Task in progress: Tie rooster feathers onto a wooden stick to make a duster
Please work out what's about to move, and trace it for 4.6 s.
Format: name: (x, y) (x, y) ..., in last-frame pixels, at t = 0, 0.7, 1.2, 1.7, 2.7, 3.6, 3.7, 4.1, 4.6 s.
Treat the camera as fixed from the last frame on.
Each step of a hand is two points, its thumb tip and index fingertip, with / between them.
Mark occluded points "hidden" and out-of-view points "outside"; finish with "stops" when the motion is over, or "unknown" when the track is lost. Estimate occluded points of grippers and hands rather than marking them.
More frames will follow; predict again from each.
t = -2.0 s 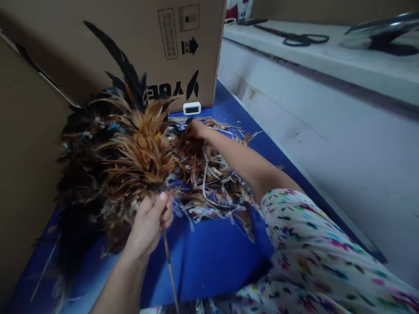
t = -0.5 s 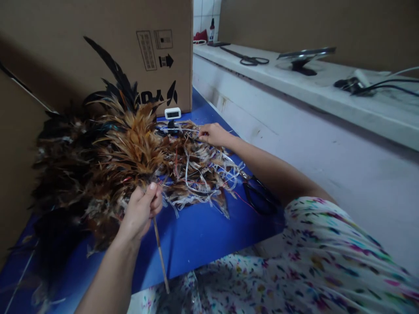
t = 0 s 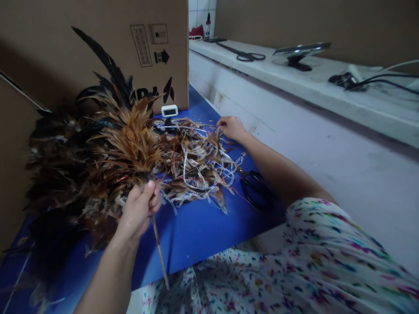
feather duster on wooden stick: (134, 144) (137, 145) (138, 146) (140, 147) (134, 147) (137, 146) (137, 145) (137, 148) (140, 152)
left hand: (159, 180)/(156, 195) (160, 179)/(157, 195) (162, 181)/(158, 195) (164, 182)/(157, 194) (161, 178)/(154, 190) (158, 177)/(155, 187) (157, 177)/(154, 186) (160, 176)/(157, 186) (160, 175)/(157, 182)
right hand: (221, 128)/(216, 127) (211, 130)/(208, 132) (213, 147)/(203, 144) (214, 152)/(213, 154) (212, 121)/(213, 113) (212, 211)/(207, 207) (210, 194)/(204, 193) (192, 177)/(189, 174) (190, 181)/(186, 181)

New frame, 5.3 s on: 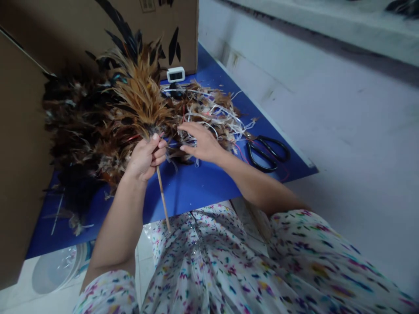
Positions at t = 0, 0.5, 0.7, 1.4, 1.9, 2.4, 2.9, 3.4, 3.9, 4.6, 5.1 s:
feather duster on wooden stick: (144, 100) (147, 98) (145, 98) (139, 97) (149, 100) (151, 99) (153, 101) (160, 102) (162, 104) (167, 104) (169, 104)
thin pinkish-red string: (240, 154) hidden hidden hidden (253, 168) (250, 163) (244, 161) (248, 161) (248, 162) (248, 163) (248, 178)
left hand: (164, 131)/(162, 139) (166, 132)/(166, 140) (164, 134)/(165, 140) (160, 130)/(161, 138) (167, 133)/(165, 143) (169, 136)/(167, 143) (171, 135)/(169, 144) (177, 136)/(169, 150) (178, 138)/(172, 149) (180, 138)/(171, 151) (183, 142)/(173, 153)
right hand: (182, 147)/(176, 134) (183, 133)/(181, 138) (195, 117)/(192, 125) (211, 113)/(209, 108) (248, 153)/(248, 153) (256, 148)/(256, 151) (250, 164)/(249, 167) (260, 144)/(259, 146) (264, 142)/(262, 146) (261, 146)/(257, 147) (264, 138)/(267, 144)

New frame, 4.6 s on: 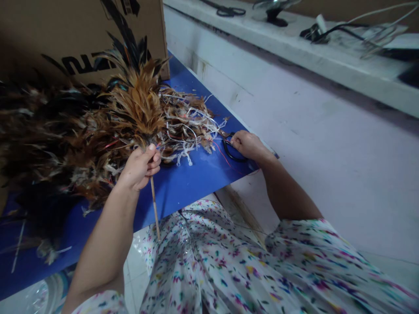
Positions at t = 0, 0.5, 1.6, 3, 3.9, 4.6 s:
feather duster on wooden stick: (144, 109) (146, 109) (152, 107) (117, 97) (104, 99) (102, 98)
thin pinkish-red string: (225, 159) (226, 170) (198, 178) hidden (203, 173) (203, 173)
left hand: (161, 141)/(154, 154) (164, 143)/(155, 156) (158, 142)/(157, 154) (120, 134)/(141, 133) (108, 132)/(130, 130) (106, 133)/(127, 130)
right hand: (234, 142)/(231, 143) (234, 134)/(237, 140) (171, 153)/(171, 154) unknown

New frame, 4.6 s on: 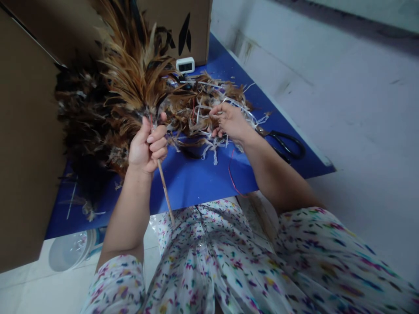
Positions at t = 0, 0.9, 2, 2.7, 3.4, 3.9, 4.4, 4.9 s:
feather duster on wooden stick: (141, 80) (166, 86) (194, 99) (197, 101) (182, 94) (179, 96) (183, 95) (188, 95)
thin pinkish-red string: (230, 173) (230, 173) (230, 173) (230, 173) (230, 173) (238, 186) (240, 163) (238, 177)
small brown feather tuft: (213, 116) (214, 114) (205, 128) (206, 130) hidden hidden hidden hidden
left hand: (140, 117)/(160, 115) (160, 123)/(177, 123) (184, 133)/(194, 140) (186, 134)/(195, 143) (182, 129)/(184, 138) (185, 125)/(185, 137) (189, 127)/(188, 140) (191, 130)/(190, 143)
right hand: (206, 113)/(209, 116) (205, 122)/(207, 115) (196, 135)/(198, 132) (194, 138)/(197, 135) (211, 122)/(211, 109) (228, 154)/(235, 154) (231, 163)/(235, 166) (216, 154)/(215, 151)

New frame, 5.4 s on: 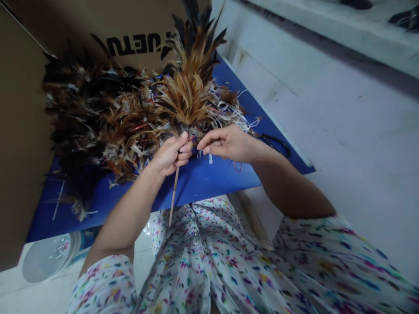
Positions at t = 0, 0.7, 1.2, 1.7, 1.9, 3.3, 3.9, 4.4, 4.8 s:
feather duster on wooden stick: (190, 96) (192, 97) (201, 98) (208, 98) (214, 96) (202, 115) (204, 131) (197, 102) (162, 50)
thin pinkish-red string: (232, 164) (198, 139) (207, 139) (224, 154) (230, 154) hidden (191, 80) (184, 96) (181, 103)
left hand: (192, 129)/(185, 145) (195, 130)/(185, 148) (203, 137)/(192, 150) (197, 144)/(192, 140) (196, 144)/(196, 139) (164, 124)/(166, 125) (162, 115)/(163, 117) (151, 112)/(142, 104) (154, 89)/(141, 78)
right hand: (205, 151)/(198, 150) (196, 144)/(195, 137) (200, 138)/(202, 132) (215, 156)/(216, 161) (217, 160)/(216, 165) (273, 105)/(267, 117) (195, 50)/(195, 56) unknown

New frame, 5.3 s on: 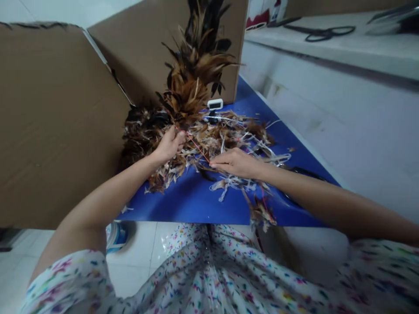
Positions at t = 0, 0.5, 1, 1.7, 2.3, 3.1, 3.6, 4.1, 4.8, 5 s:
feather duster on wooden stick: (187, 94) (185, 106) (186, 113) (199, 117) (198, 121) (207, 121) (216, 121) (226, 109) (214, 110) (214, 109)
thin pinkish-red string: (199, 149) (209, 164) (210, 169) (196, 155) (194, 156) (196, 156) (198, 154) (208, 144) stops
left hand: (190, 131)/(180, 135) (191, 136)/(176, 142) (192, 145)/(176, 149) (199, 149)/(186, 155) (195, 150)/(188, 156) (196, 155)/(192, 155) (192, 156)/(194, 154) (207, 147)/(207, 147) (197, 144)/(201, 144) (197, 143)/(200, 146)
right hand: (213, 167)/(210, 171) (262, 200)/(250, 195) (245, 192)/(247, 197) (192, 160)/(195, 158) (201, 158)/(196, 160) (201, 158)/(196, 159) (201, 155)/(196, 157) (207, 142)/(207, 144) (209, 142)/(209, 147) (211, 141)/(212, 145)

